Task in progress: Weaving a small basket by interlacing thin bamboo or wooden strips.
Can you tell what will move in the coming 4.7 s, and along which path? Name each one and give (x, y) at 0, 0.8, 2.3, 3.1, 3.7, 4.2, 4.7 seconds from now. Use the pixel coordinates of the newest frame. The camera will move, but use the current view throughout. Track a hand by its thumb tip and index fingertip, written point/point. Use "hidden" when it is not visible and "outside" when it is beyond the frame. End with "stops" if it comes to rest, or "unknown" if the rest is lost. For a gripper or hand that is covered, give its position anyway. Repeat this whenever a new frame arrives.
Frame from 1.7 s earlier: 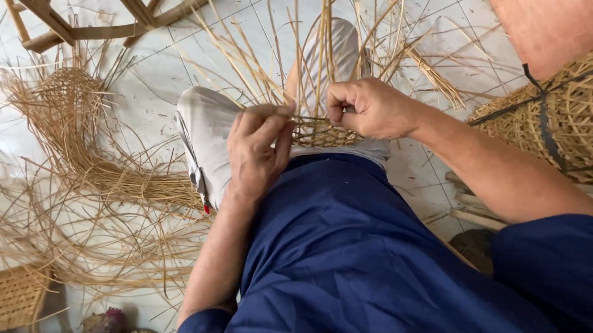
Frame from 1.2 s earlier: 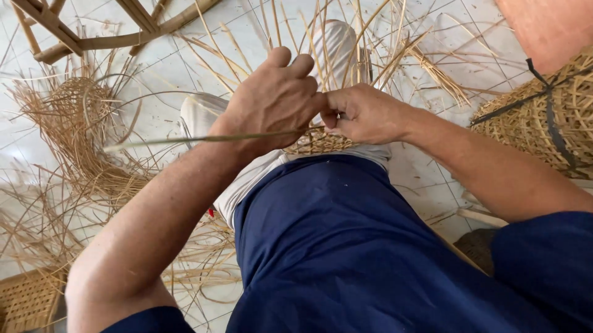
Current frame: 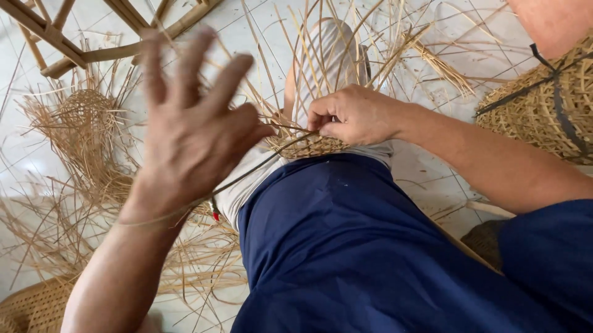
small half-woven bamboo basket: (310, 142) (313, 137) (321, 136) (333, 132) (333, 131) (327, 118) (331, 124)
left hand: (282, 125)/(241, 127) (211, 206)/(198, 204) (314, 113)/(307, 110) (321, 137)/(311, 115) (323, 139)/(315, 114) (308, 126)/(289, 96) (326, 130)/(306, 98)
right hand: (324, 130)/(314, 134) (325, 122)/(316, 125) (317, 118)/(318, 125) (323, 116)/(332, 121) (330, 108)/(343, 123) (352, 93)/(347, 85) (352, 109)/(336, 101)

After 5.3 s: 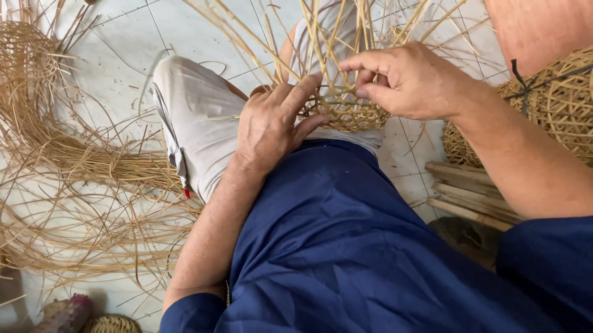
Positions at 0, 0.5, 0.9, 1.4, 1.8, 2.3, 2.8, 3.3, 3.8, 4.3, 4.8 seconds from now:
small half-woven bamboo basket: (345, 109) (339, 116) (341, 117) (341, 121) (341, 120) (344, 122) (349, 123) (336, 121) (329, 119) (329, 116) (340, 124)
left hand: (329, 116)/(315, 83) (323, 122)/(308, 102) (323, 126)/(307, 108) (325, 127)/(311, 110) (319, 110)/(301, 113) (320, 102)/(313, 91) (337, 112)/(326, 108) (313, 109)/(317, 86) (271, 102)/(274, 110) (129, 225)/(11, 140) (319, 120)/(301, 103)
right hand: (362, 92)/(339, 70) (352, 101)/(334, 91) (359, 103)/(340, 93) (356, 114)/(341, 100) (352, 114)/(340, 102) (347, 114)/(340, 108) (341, 107)/(339, 102) (334, 105)/(329, 107) (336, 107)/(332, 109) (334, 103)/(333, 103) (340, 110)/(335, 114)

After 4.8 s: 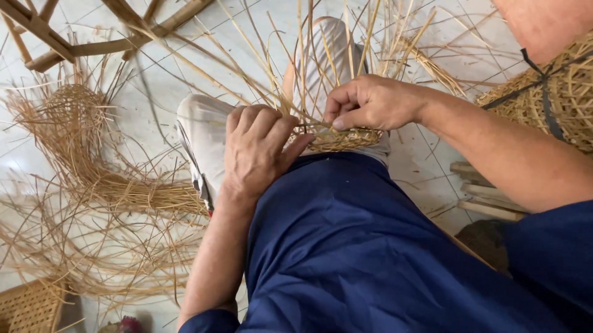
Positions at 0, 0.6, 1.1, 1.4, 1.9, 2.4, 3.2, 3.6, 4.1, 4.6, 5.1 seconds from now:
small half-woven bamboo basket: (335, 136) (333, 137) (339, 141) (341, 144) (336, 145) (329, 147) (335, 147) (328, 149) (329, 146) (332, 144) (342, 142)
left hand: (313, 135)/(296, 122) (309, 139)/(302, 127) (320, 129)/(318, 123) (321, 133)/(321, 129) (316, 131)/(320, 127) (313, 132)/(314, 133) (320, 141)/(315, 136) (319, 134)/(316, 131) (320, 132)/(317, 127) (317, 139)/(321, 125) (323, 148)/(327, 126)
right hand: (335, 123)/(331, 127) (330, 127)/(328, 129) (342, 120)/(342, 129) (344, 126)/(342, 138) (338, 135)/(337, 137) (326, 145)/(334, 138) (326, 148)/(332, 141) (320, 134)/(332, 138) (330, 121)/(338, 133) (331, 142)/(331, 132) (341, 136)/(340, 138)

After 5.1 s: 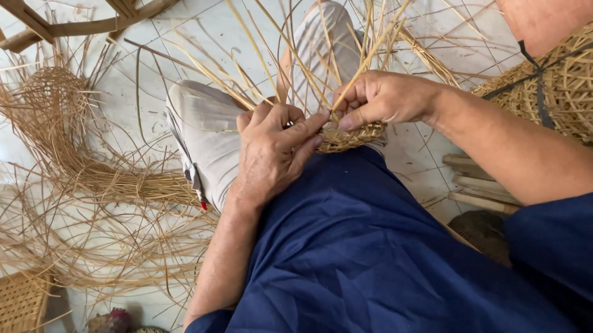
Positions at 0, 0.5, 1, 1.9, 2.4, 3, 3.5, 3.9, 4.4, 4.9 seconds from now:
small half-woven bamboo basket: (341, 132) (341, 129) (334, 131) (334, 124) (336, 125) (332, 125) (326, 133) (322, 133) (320, 135) (328, 132)
left hand: (321, 138)/(326, 115) (323, 134)/(323, 111) (345, 136)/(329, 110) (326, 136)/(307, 111) (329, 134)/(325, 111) (323, 132)/(320, 113) (300, 99)/(291, 89) (285, 98)/(274, 100) (301, 127)/(287, 99) (326, 142)/(312, 97)
right hand: (340, 127)/(338, 129) (364, 74)/(362, 70) (353, 116)/(347, 110) (338, 114)/(355, 120) (333, 116)/(343, 122) (333, 110)/(342, 119) (318, 115)/(329, 129) (326, 108)/(330, 123) (327, 119)/(325, 130) (328, 121)/(337, 133)

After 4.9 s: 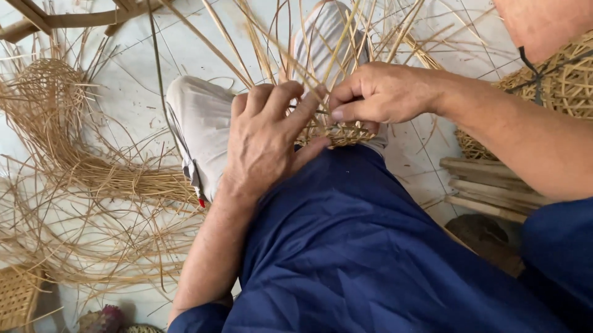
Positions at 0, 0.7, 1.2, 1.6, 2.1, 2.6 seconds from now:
left hand: (332, 139)/(319, 93) (326, 138)/(306, 115) (321, 115)/(324, 102) (321, 115)/(309, 116) (310, 114)/(307, 107) (303, 117)/(305, 112)
right hand: (334, 118)/(342, 131) (332, 124)/(351, 127) (329, 124)/(345, 128) (328, 124)/(350, 127) stops

